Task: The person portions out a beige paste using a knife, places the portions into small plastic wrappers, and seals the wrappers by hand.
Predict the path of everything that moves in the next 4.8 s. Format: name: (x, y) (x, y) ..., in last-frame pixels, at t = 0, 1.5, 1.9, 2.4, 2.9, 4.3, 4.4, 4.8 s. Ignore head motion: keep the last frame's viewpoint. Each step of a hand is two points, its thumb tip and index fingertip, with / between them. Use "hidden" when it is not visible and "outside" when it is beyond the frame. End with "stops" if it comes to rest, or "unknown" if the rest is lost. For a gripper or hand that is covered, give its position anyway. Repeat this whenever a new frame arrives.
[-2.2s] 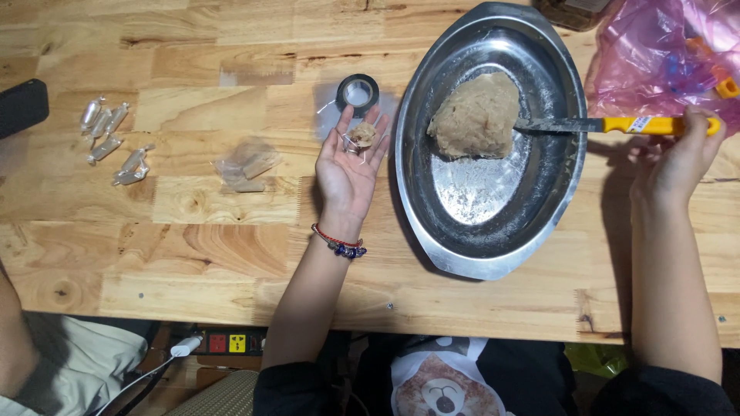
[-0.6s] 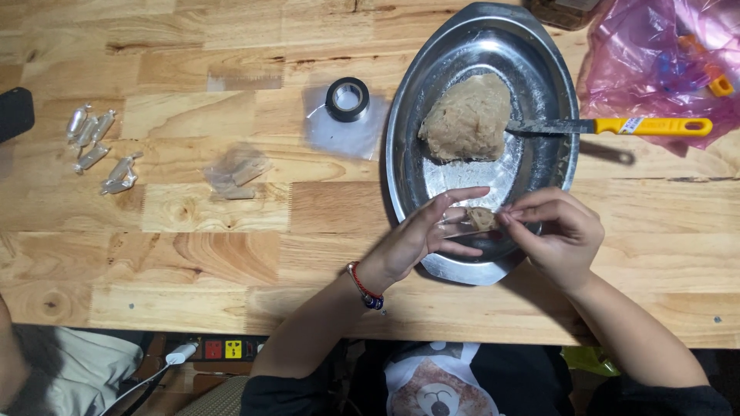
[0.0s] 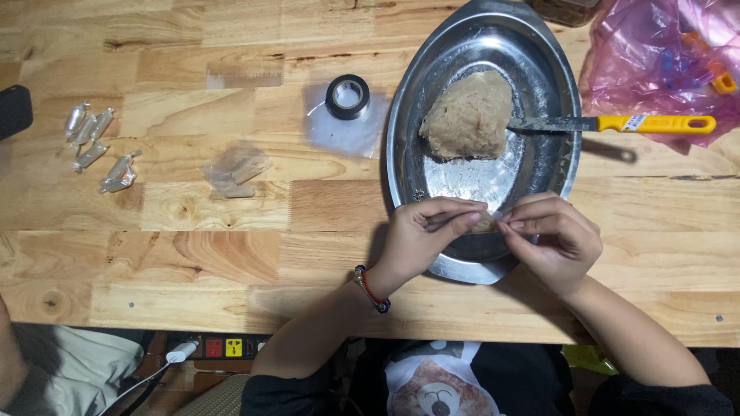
clear wrapper with paste portion: (486, 222) (487, 229) (487, 230) (488, 235) (487, 236) (486, 244) stops
left hand: (477, 218)/(479, 207) (487, 247)/(480, 209) (491, 246)/(491, 216) (482, 231)/(483, 225) (486, 246)/(488, 237) (485, 243)/(485, 237) (484, 244)/(484, 237) (486, 247)/(493, 240)
right hand: (494, 224)/(510, 228) (498, 245)/(516, 210) (504, 230)/(512, 227) (496, 233)/(505, 232) (492, 239)/(499, 233) (486, 250)/(506, 260) (487, 250)/(505, 257) (503, 246)/(519, 259)

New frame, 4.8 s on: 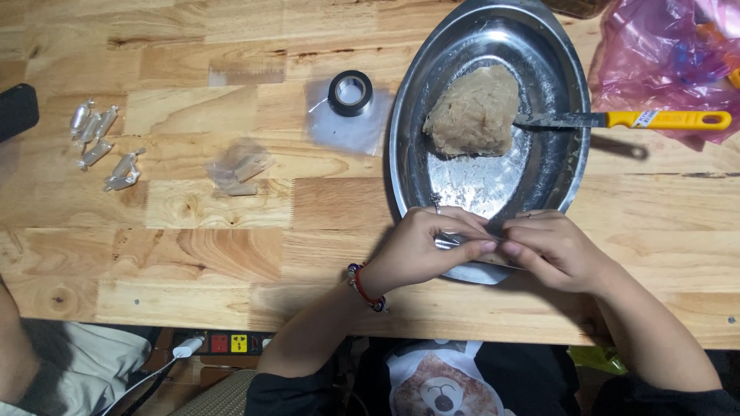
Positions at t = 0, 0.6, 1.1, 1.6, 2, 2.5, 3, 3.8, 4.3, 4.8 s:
yellow-handled knife: (619, 119) (619, 119) (619, 119) (619, 119) (619, 119) (619, 119) (620, 116) (621, 113) (635, 109) (704, 103)
oval steel tray with paste: (489, 140) (489, 140) (489, 140) (489, 140) (489, 140) (489, 140) (490, 140) (509, 144) (511, 147) (552, 130)
clear wrapper with paste portion: (493, 247) (490, 250) (495, 258) (498, 252) (496, 256) (353, 142) (357, 157) (363, 178) stops
left hand: (490, 248)/(496, 240) (488, 264)/(497, 239) (495, 262)/(499, 258) (495, 251)/(500, 243) (490, 253)/(495, 258) (343, 128)/(338, 118) (414, 161)/(395, 188) (433, 167)/(417, 164) (436, 169)/(415, 195) (447, 181)/(416, 204)
right hand: (507, 247)/(523, 260) (505, 250)/(522, 257) (508, 254)/(526, 264) (503, 282)/(517, 256) (501, 257)/(520, 266) (739, 121)/(718, 117) (685, 89)/(660, 101) (696, 122)/(698, 117) (679, 111)/(662, 115) outside/(725, 115)

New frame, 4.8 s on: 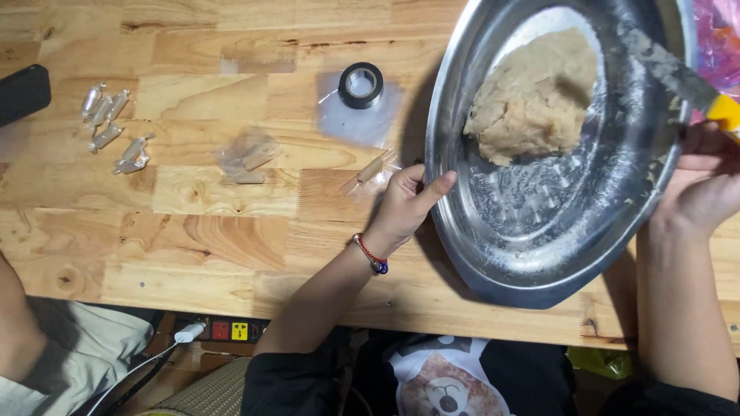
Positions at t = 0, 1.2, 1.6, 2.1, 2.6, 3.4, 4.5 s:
yellow-handled knife: (715, 106) (693, 107) (569, 164) (657, 151) (634, 148) (626, 193) (630, 119)
oval steel tray with paste: (560, 129) (537, 131) (516, 136) (501, 138) stops
clear wrapper with paste portion: (370, 170) (370, 170) (370, 170) (370, 170) (370, 171) (371, 173) (447, 185)
left hand: (452, 176)/(421, 198) (432, 158)/(412, 183) (428, 154)/(426, 166) (425, 153)/(401, 179) (389, 133)/(399, 191) (384, 153)/(352, 155) (443, 175)/(434, 144)
right hand: outside/(735, 121) (731, 143)/(701, 129) (638, 184)/(653, 172) (724, 135)/(712, 135) (717, 112)/(694, 122) (704, 212)/(696, 222) (458, 231)/(472, 179)

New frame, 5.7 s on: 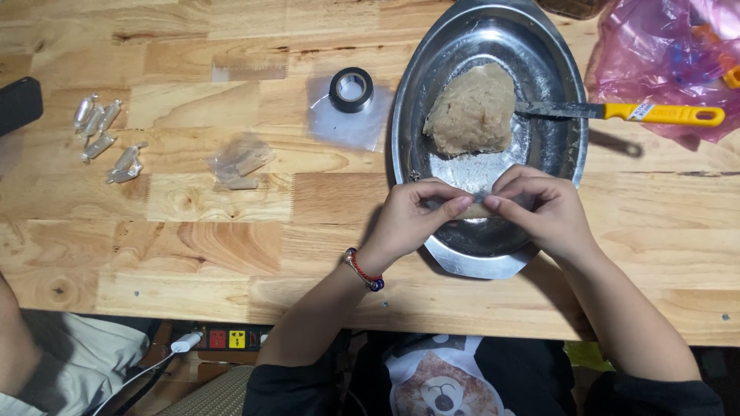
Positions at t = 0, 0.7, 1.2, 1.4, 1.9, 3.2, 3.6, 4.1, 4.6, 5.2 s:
yellow-handled knife: (616, 111) (616, 111) (616, 111) (616, 111) (616, 111) (616, 111) (616, 111) (616, 111) (616, 111) (671, 85)
clear wrapper with paste portion: (475, 209) (475, 198) (489, 185) (476, 191) (479, 204) (482, 207) (481, 211) (480, 208) (480, 206) (413, 154)
left hand: (468, 200)/(469, 194) (456, 188)/(464, 178) (493, 236)/(495, 163) (464, 198)/(478, 166) (467, 199)/(472, 192) (473, 216)/(472, 184) (471, 205)/(473, 205) (470, 205)/(475, 204) (467, 204)/(466, 203) (395, 149)/(401, 156)
right hand: (487, 202)/(491, 207) (508, 187)/(502, 186) (475, 224)/(466, 202) (536, 204)/(518, 191) (498, 193)/(503, 198) (508, 190)/(504, 199) (501, 208)/(489, 193) (480, 210)/(485, 209) (483, 214)/(484, 195) outside/(730, 96)

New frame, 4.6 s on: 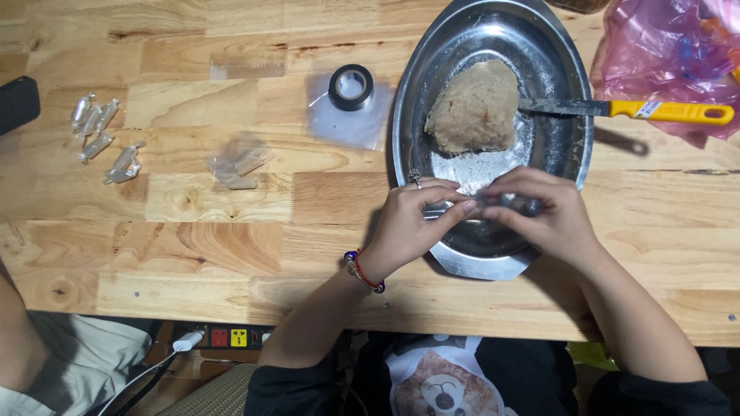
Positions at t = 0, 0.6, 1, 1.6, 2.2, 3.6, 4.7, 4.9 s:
yellow-handled knife: (622, 109) (678, 80) (616, 106) (623, 100) (621, 113) stops
clear wrapper with paste portion: (481, 207) (414, 154) (411, 152) (439, 171) (460, 189) hidden (238, 129) (238, 129)
left hand: (468, 205)/(466, 204) (394, 148)/(400, 155) (392, 145)/(397, 153) (429, 162)/(432, 165) (443, 172)/(460, 178) (266, 117)/(203, 82) (317, 100)/(322, 122) (313, 100)/(311, 88)
right hand: (484, 214)/(485, 195) outside/(739, 91) (692, 95)/(697, 119) (696, 89)/(703, 109) (707, 82)/(713, 83) (626, 180)/(577, 175) (692, 121)/(635, 149) (696, 122)/(635, 152)

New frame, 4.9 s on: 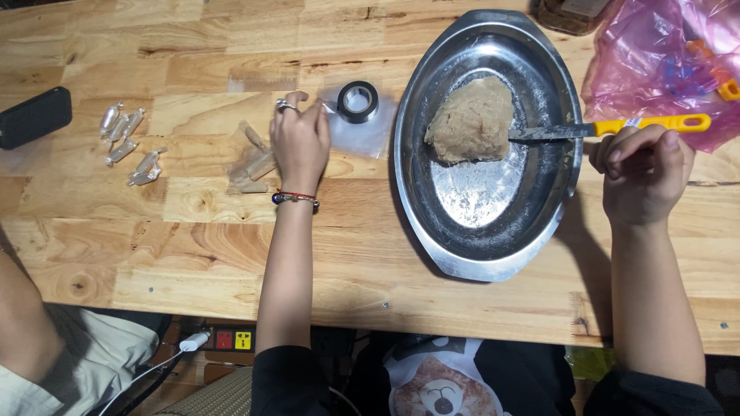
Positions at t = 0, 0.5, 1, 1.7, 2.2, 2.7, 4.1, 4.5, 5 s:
empty clear plastic wrapper: (342, 125) (493, 272) (511, 235) (488, 203) (484, 207) (484, 194) (483, 200) (430, 137) (402, 149)
left hand: (321, 112)/(320, 101) (485, 269)/(488, 261) (384, 162)/(361, 137) (476, 204)/(472, 204) (430, 190)/(500, 171) (461, 184)/(477, 172) (469, 187)/(476, 175) (418, 153)/(423, 137) (392, 134)/(394, 122)
right hand: (668, 133)/(617, 161) (547, 286)/(496, 184) (533, 226)/(530, 224) (582, 187)/(533, 178) (495, 203)/(499, 206) (526, 208)/(499, 169) (500, 188)/(495, 197) (687, 106)/(677, 112) (667, 98)/(649, 103)

